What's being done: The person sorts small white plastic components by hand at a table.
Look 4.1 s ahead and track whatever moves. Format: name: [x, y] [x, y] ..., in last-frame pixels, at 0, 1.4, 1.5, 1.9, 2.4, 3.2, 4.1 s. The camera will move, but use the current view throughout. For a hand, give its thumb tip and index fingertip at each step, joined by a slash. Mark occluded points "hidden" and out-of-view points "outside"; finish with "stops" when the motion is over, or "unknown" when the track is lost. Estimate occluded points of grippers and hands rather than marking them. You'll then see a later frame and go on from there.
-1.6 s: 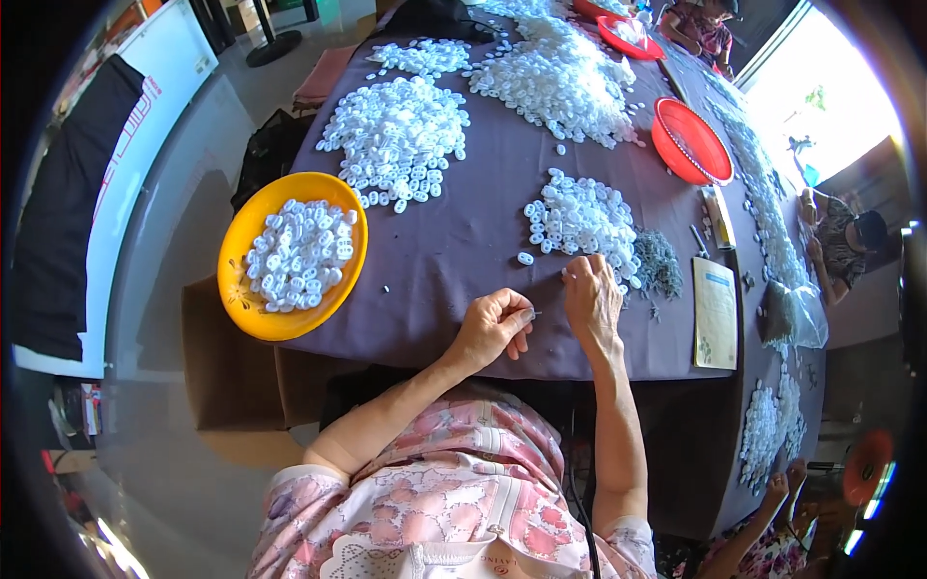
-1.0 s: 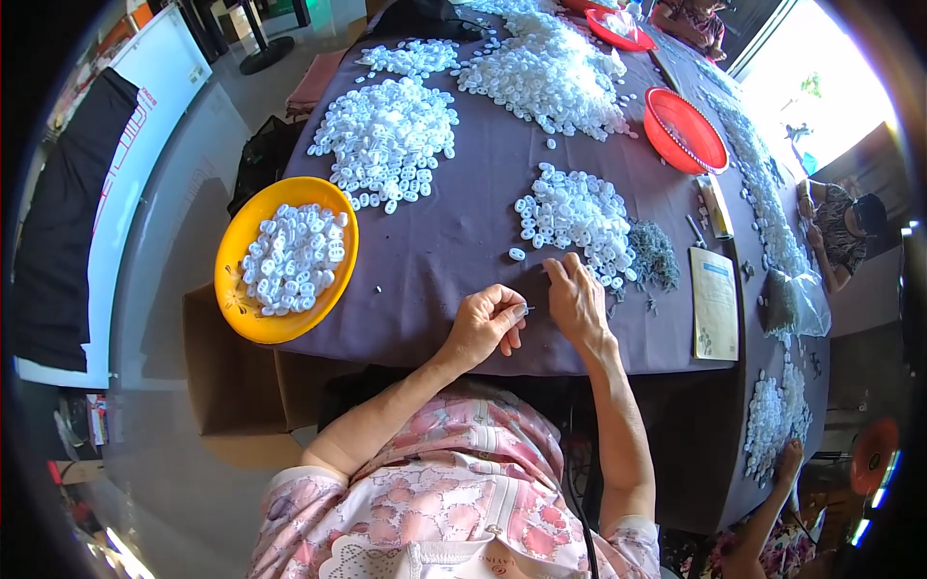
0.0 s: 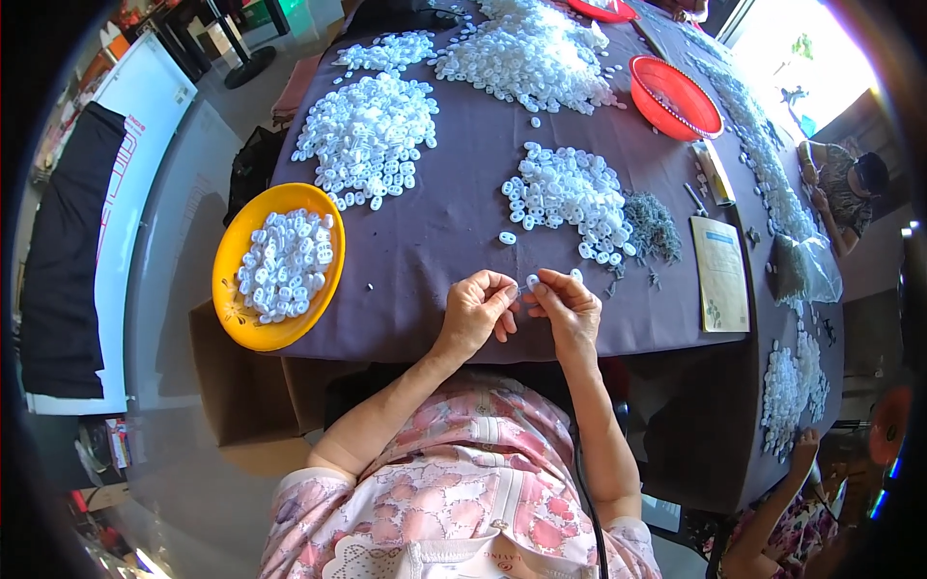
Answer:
white oval two-hole plastic shell: [533, 281] [529, 292] [531, 298] hidden hidden hidden [530, 314]
left hand: [515, 286]/[516, 289] [523, 292]/[527, 293] [528, 301]/[531, 296] [529, 315]/[534, 309] [530, 315]/[534, 311] [525, 313]/[528, 312] [526, 303]/[527, 312]
right hand: [538, 284]/[538, 272] [533, 299]/[532, 287] [538, 304]/[536, 291] [543, 323]/[538, 315] [541, 321]/[538, 313] [540, 320]/[537, 316] [535, 323]/[539, 303]

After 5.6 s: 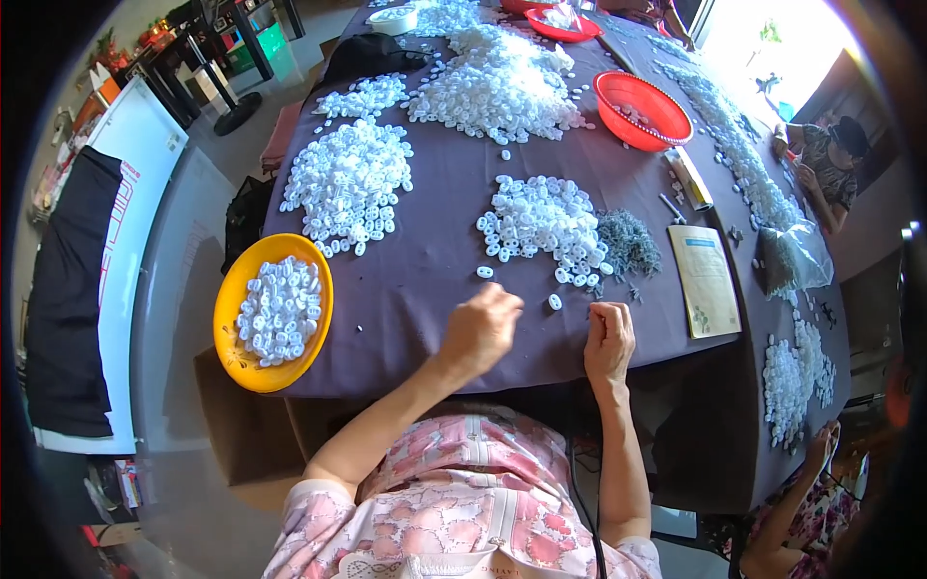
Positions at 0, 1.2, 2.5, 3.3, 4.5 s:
left hand: [514, 309]/[515, 305] [524, 296]/[517, 295] [518, 264]/[514, 256] [521, 266]/[517, 264] [508, 328]/[511, 329]
right hand: [598, 312]/[597, 307] [595, 314]/[595, 311] [597, 314]/[595, 312] [595, 315]/[594, 311] [521, 334]/[521, 329]

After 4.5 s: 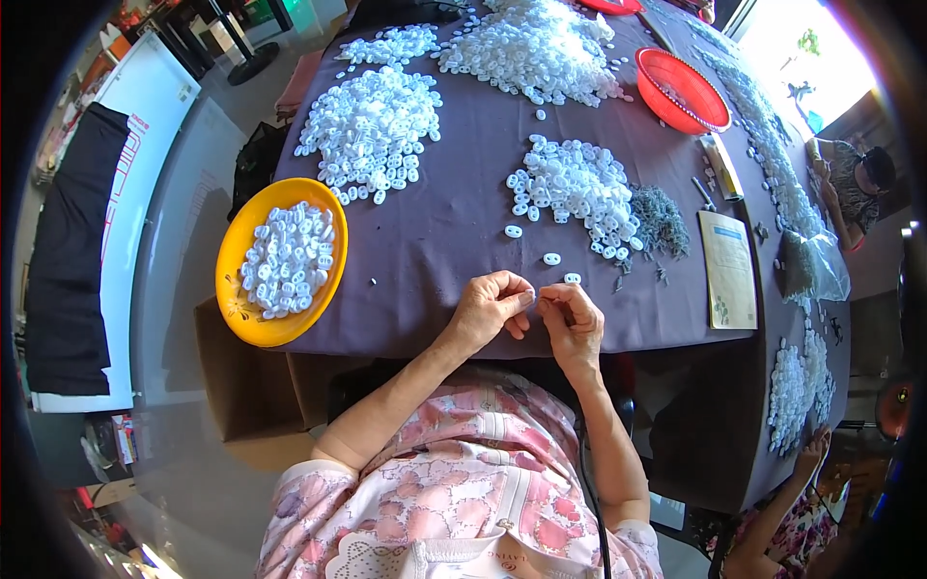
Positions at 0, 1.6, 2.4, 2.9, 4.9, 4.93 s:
white oval two-hole plastic shell: [572, 278] [572, 278] [572, 278] [572, 278] [549, 285] [548, 285]
right hand: [543, 301]/[544, 295] [543, 302]/[543, 294] [540, 304]/[540, 295] [591, 289]/[590, 281] [548, 288]/[548, 271] [549, 288]/[549, 270]

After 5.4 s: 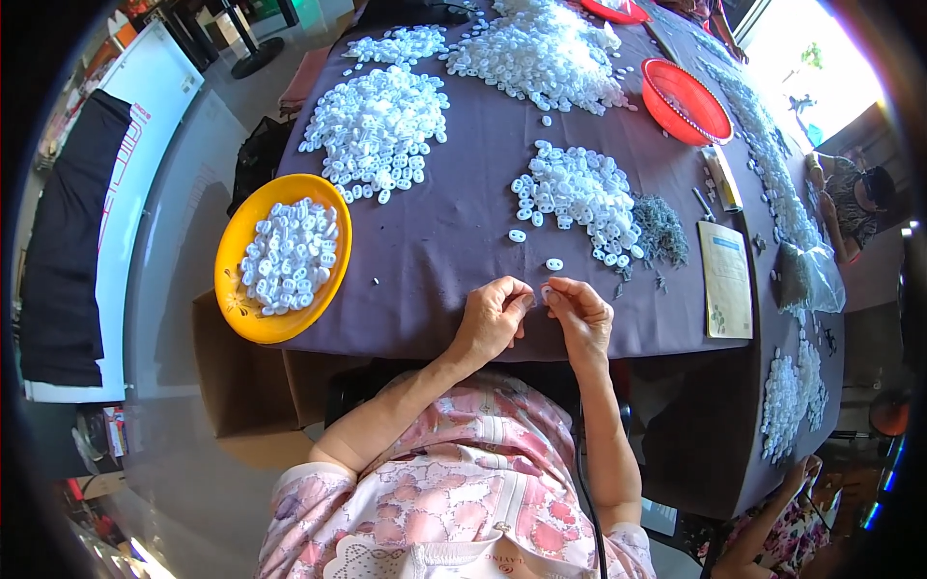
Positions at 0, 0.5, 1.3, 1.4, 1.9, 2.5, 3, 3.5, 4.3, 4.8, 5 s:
white oval two-hole plastic shell: [546, 292] [540, 295] [540, 299] hidden hidden hidden hidden [540, 310] stops
right hand: [547, 292]/[548, 282] [541, 297]/[543, 288] [545, 308]/[543, 297] [548, 312]/[544, 304] [547, 318]/[545, 307] [549, 315]/[547, 309] [547, 318]/[544, 310] [536, 323]/[544, 297] [534, 319]/[542, 307] [536, 322]/[543, 302] [530, 323]/[540, 299]

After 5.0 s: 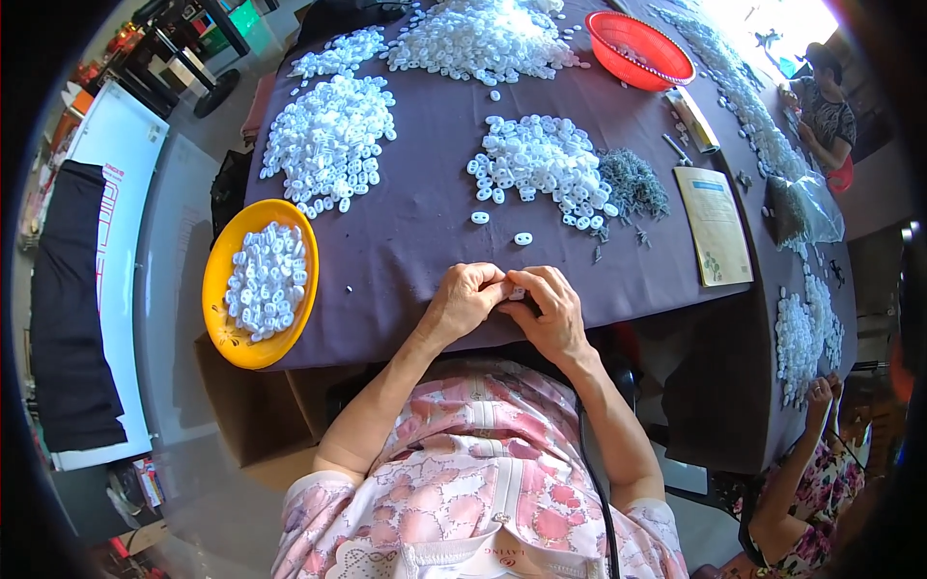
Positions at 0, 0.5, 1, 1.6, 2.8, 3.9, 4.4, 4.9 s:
white oval two-hole plastic shell: [516, 292] [516, 293] [519, 294] [311, 256] hidden hidden hidden hidden
left hand: [508, 283]/[507, 287] [511, 285]/[507, 290] [514, 283]/[511, 290] [309, 255]/[311, 261] [564, 219]/[567, 217] [519, 276]/[522, 273] stops
right hand: [509, 304]/[514, 277] [510, 303]/[518, 282] [509, 304]/[517, 281] [601, 263]/[606, 256] [584, 265]/[585, 254] [537, 284]/[535, 274] stops

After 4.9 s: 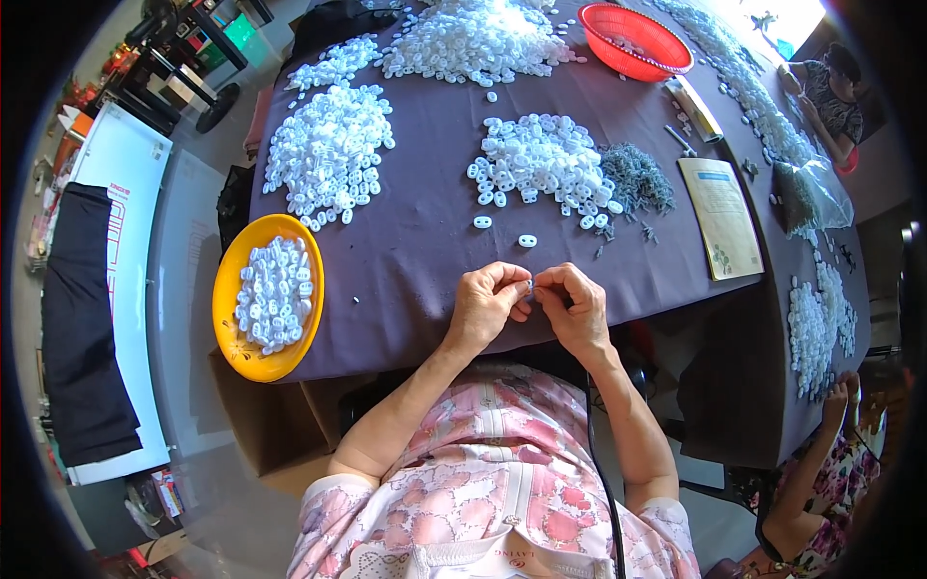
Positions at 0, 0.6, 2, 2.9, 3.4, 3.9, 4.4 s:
white oval two-hole plastic shell: [527, 240] [527, 240] [532, 264] [529, 265] [524, 267] [524, 267] hidden
left hand: [529, 280]/[530, 278] [529, 279]/[531, 279] [514, 268]/[515, 264] [514, 268]/[514, 266] [516, 269]/[516, 264] [517, 269]/[519, 262] [518, 284]/[521, 276]
right hand: [543, 290]/[543, 281] [541, 288]/[543, 281] [535, 263]/[532, 256] [531, 267]/[530, 258] [529, 273]/[528, 259] [529, 274]/[527, 266] [539, 292]/[531, 283]

